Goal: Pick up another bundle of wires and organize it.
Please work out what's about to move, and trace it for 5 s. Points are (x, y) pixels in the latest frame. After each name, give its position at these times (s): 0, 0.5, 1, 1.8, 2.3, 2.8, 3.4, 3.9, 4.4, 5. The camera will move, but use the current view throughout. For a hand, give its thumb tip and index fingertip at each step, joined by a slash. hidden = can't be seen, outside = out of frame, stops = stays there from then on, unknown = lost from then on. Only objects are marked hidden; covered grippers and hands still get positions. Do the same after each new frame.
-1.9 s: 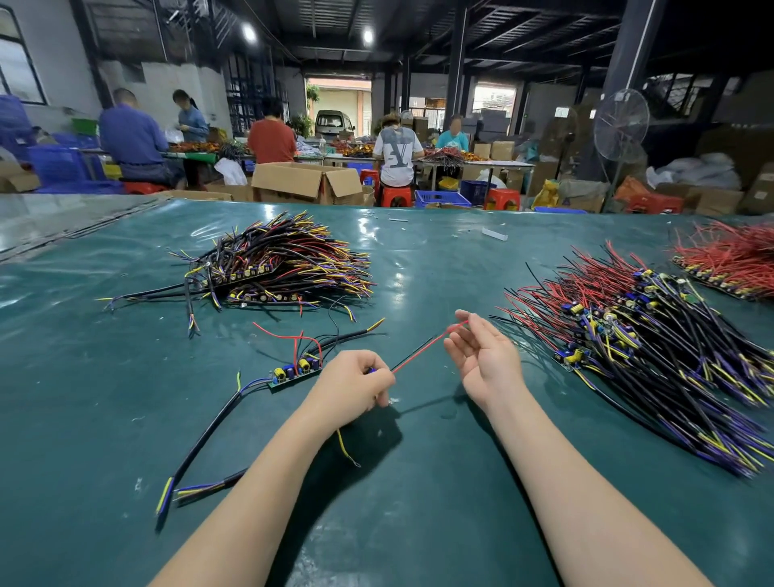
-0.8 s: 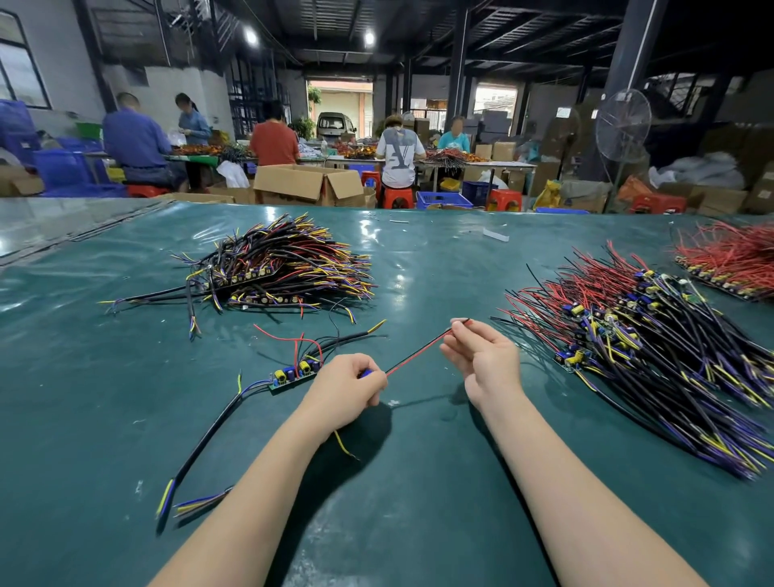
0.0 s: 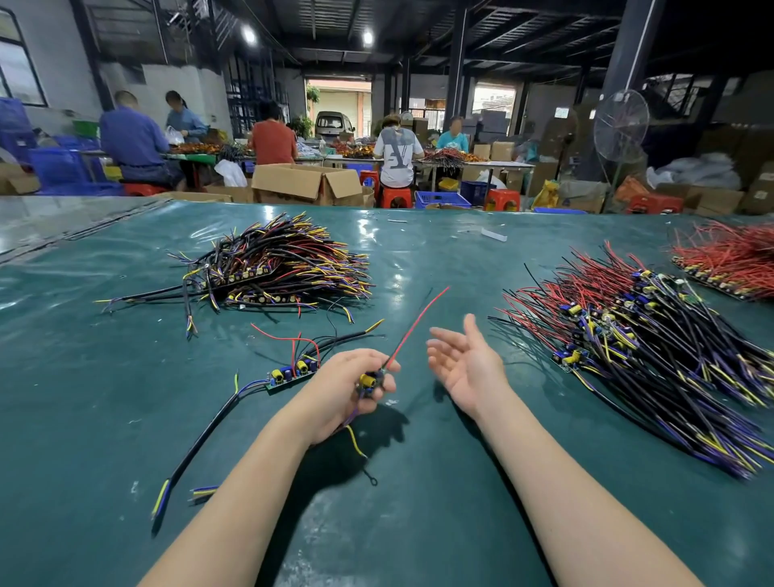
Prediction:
small circuit board with wires: (369, 381) (374, 386) (344, 351) (317, 335) (317, 327) (331, 328) (344, 348) (356, 327) (359, 329) (353, 357)
left hand: (379, 364)/(397, 371) (388, 366)/(401, 374) (348, 328)/(357, 327) (341, 325)/(336, 322) (340, 314)/(336, 318) (355, 318)/(347, 317) (362, 335)/(359, 344) (370, 344)/(373, 345) (376, 342)/(376, 340) (373, 354)/(380, 339)
right hand: (458, 314)/(430, 332) (397, 343)/(402, 354) (476, 323)/(457, 335) (362, 380)/(367, 358) (373, 375)/(351, 374) (358, 362)/(363, 380) (376, 372)/(376, 383) (380, 357)/(377, 362) (376, 362)/(374, 361) (386, 367)/(386, 373)

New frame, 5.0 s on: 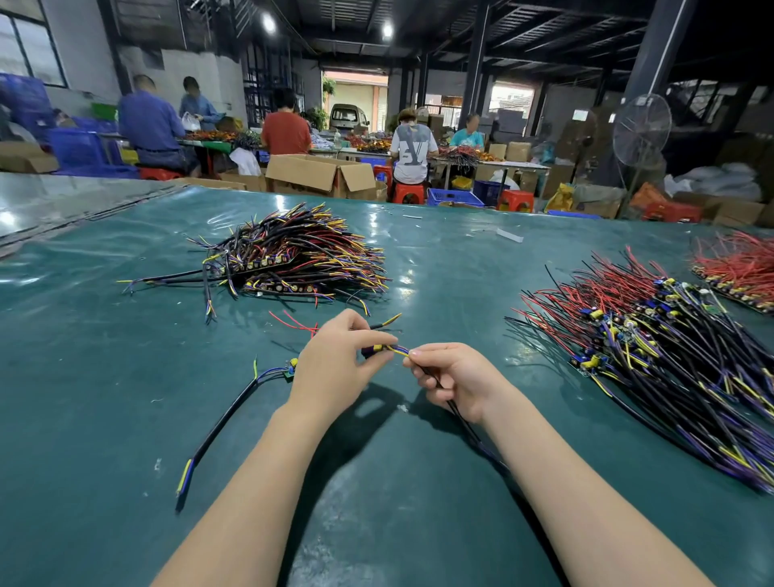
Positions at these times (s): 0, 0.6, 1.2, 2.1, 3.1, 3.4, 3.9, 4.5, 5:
small circuit board with wires: (371, 350) (367, 346) (379, 326) (379, 327) (410, 336) (416, 343) (420, 336) (419, 335) (428, 331)
left hand: (392, 348)/(399, 333) (384, 338)/(371, 342) (372, 323)/(375, 325) (385, 337)/(379, 326) (391, 355)/(404, 368) (388, 341)/(396, 362) (395, 340)/(400, 363) (396, 336)/(389, 355) (399, 350)/(416, 360)
right hand: (404, 361)/(404, 367) (401, 361)/(399, 367) (396, 360)/(398, 366) (395, 363)/(394, 375) (397, 337)/(401, 353) (402, 340)/(409, 356) (408, 326)/(410, 330) (405, 327)/(415, 331) (403, 334)/(410, 339)

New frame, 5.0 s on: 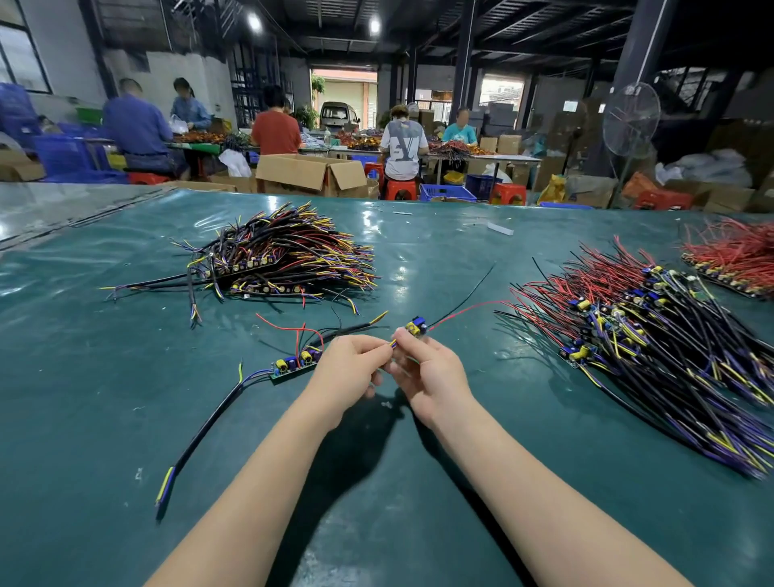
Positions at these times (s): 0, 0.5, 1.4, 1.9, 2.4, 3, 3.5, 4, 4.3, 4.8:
small circuit board with wires: (415, 328) (416, 318) (455, 316) (471, 318) (469, 326) (476, 318) (457, 310) (431, 319) (434, 318) (422, 319)
left hand: (387, 348)/(403, 357) (391, 349)/(402, 361) (391, 367)/(396, 376) (386, 361)/(383, 381) (385, 343)/(382, 368) (412, 361)/(368, 374) (388, 338)/(381, 375) (405, 340)/(391, 376) (408, 344)/(393, 381) (401, 341)/(389, 377)
right hand: (390, 332)/(397, 337) (397, 328)/(408, 345) (434, 317)/(434, 328) (453, 315)/(450, 324) (458, 318)/(462, 322) (464, 312)/(467, 318) (439, 311)/(443, 321) (411, 322)/(417, 330) (414, 321)/(420, 332) (404, 325)/(411, 340)

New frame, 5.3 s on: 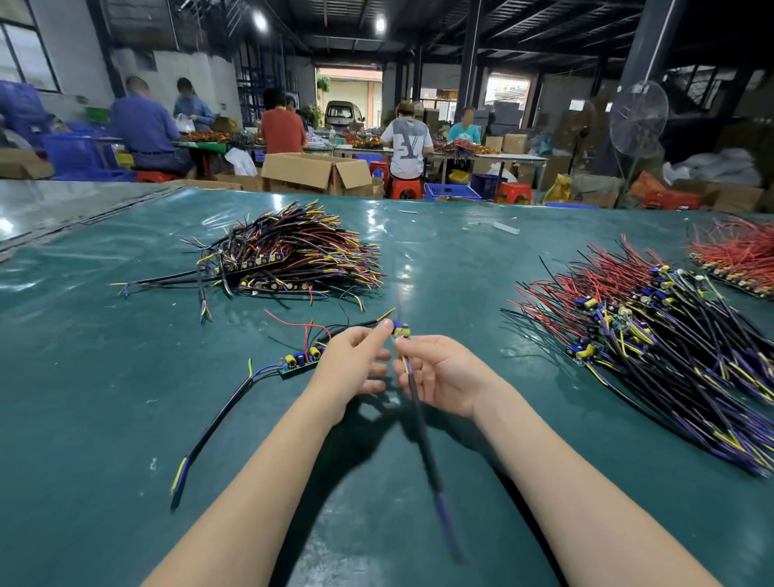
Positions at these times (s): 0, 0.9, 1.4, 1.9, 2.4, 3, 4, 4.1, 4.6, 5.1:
small circuit board with wires: (400, 332) (286, 316) (288, 315) (398, 363) (399, 361) (396, 355) (397, 351) (399, 356) (414, 391) (385, 353)
left hand: (388, 319)/(392, 338) (294, 300)/(278, 312) (294, 298)/(289, 308) (407, 355)/(407, 355) (409, 366)/(402, 358) (406, 358)/(407, 352) (404, 352)/(402, 349) (408, 356)/(407, 352) (422, 399)/(413, 389) (394, 353)/(389, 350)
right hand: (389, 342)/(387, 353) (408, 357)/(407, 373) (477, 338)/(468, 365) (397, 347)/(395, 349) (404, 343)/(408, 343) (397, 344)/(401, 343) (421, 332)/(411, 340) (403, 339)/(398, 342) (448, 328)/(448, 334) (499, 313)/(472, 327)

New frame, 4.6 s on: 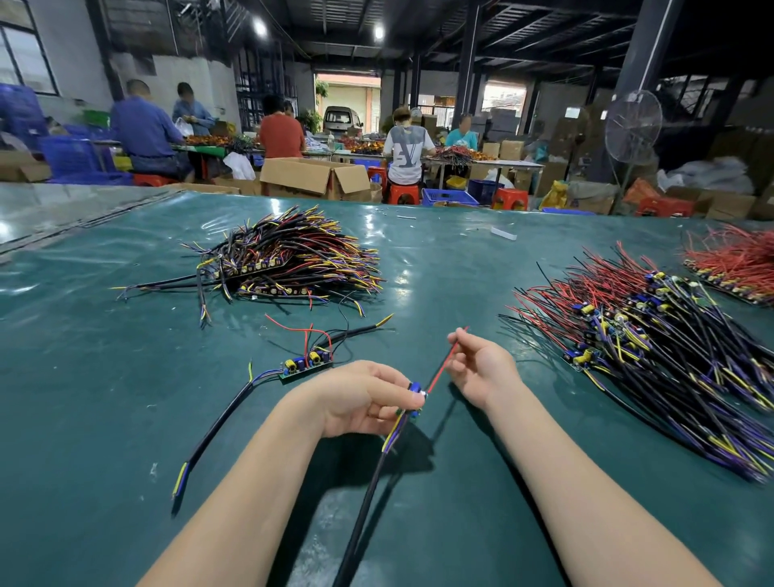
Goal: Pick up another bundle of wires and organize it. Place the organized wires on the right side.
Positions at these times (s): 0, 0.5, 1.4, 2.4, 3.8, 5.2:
small circuit board with wires: (414, 397) (385, 358) (566, 355) (559, 358) stops
small circuit board with wires: (318, 358) (318, 358) hidden (400, 361) (412, 353) (408, 347)
small circuit board with wires: (293, 368) (293, 368) (293, 368) (373, 363) (387, 364) (315, 351)
left hand: (421, 405)/(413, 394) (394, 359)/(388, 356) (373, 344)/(377, 344) (389, 371)/(394, 347) (393, 359)/(403, 362) (395, 349)/(396, 340)
right hand: (447, 334)/(447, 340) (497, 319)/(470, 333) (567, 338)/(565, 325) (397, 361)/(399, 356) (409, 353)/(407, 343) (412, 332)/(417, 336)

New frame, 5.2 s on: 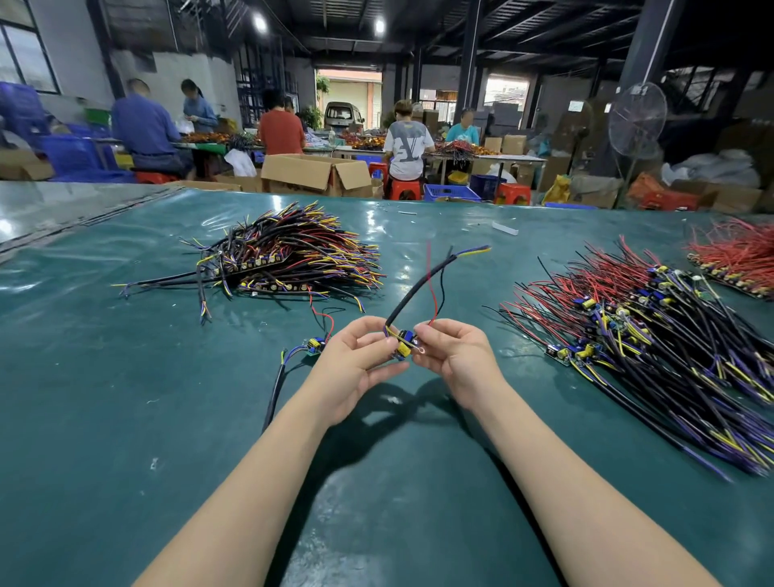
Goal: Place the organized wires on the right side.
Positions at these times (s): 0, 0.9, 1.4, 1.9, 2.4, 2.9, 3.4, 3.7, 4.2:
small circuit board with wires: (406, 343) (400, 363) (407, 359) (410, 361) (383, 356) (386, 374) (378, 375) (382, 377) (371, 367)
left hand: (394, 344)/(395, 335) (398, 380)/(405, 362) (423, 380)/(411, 356) (394, 392)/(415, 356) (371, 342)/(391, 352) (397, 348)/(400, 369) (387, 349)/(385, 375) (394, 354)/(398, 374) (387, 363)/(392, 367)
right hand: (411, 328)/(416, 331) (404, 347)/(411, 347) (413, 339)/(417, 340) (422, 328)/(425, 338) (399, 351)/(400, 341) (394, 353)/(387, 349) (409, 359)/(398, 350) (390, 360)/(395, 362) (396, 343)/(400, 340)

